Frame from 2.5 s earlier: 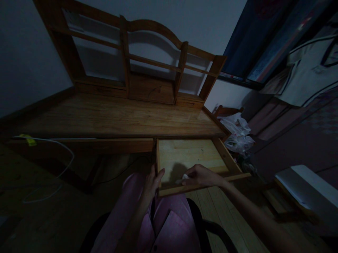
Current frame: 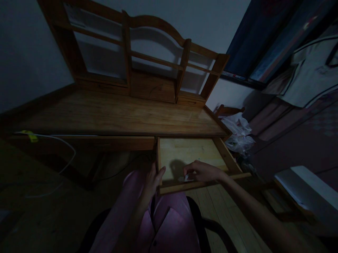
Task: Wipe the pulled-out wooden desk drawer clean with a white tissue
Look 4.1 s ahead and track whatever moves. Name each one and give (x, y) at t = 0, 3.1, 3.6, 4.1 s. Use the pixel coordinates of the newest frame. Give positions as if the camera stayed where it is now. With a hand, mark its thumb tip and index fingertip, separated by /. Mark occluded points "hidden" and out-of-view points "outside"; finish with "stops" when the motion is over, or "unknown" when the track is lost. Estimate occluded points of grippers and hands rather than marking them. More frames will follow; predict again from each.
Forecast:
white tissue: (186, 178) hidden (217, 154) (219, 150)
wooden desk drawer: (196, 162) (189, 148) (187, 147) (188, 145)
left hand: (164, 168)/(159, 162) (165, 147)/(165, 149) unknown

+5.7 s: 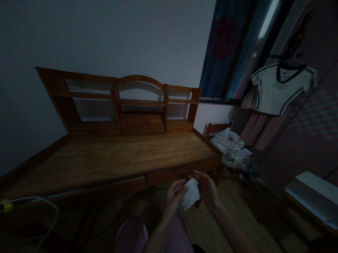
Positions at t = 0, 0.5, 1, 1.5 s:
white tissue: (191, 193) (191, 181) (183, 158) (180, 157)
left hand: (189, 188)/(186, 182) (193, 183)/(192, 181) (181, 157)/(180, 156) (177, 158)/(180, 153)
right hand: (199, 175)/(197, 174) (193, 182)/(195, 184) (189, 152)/(191, 152) (184, 150)/(186, 147)

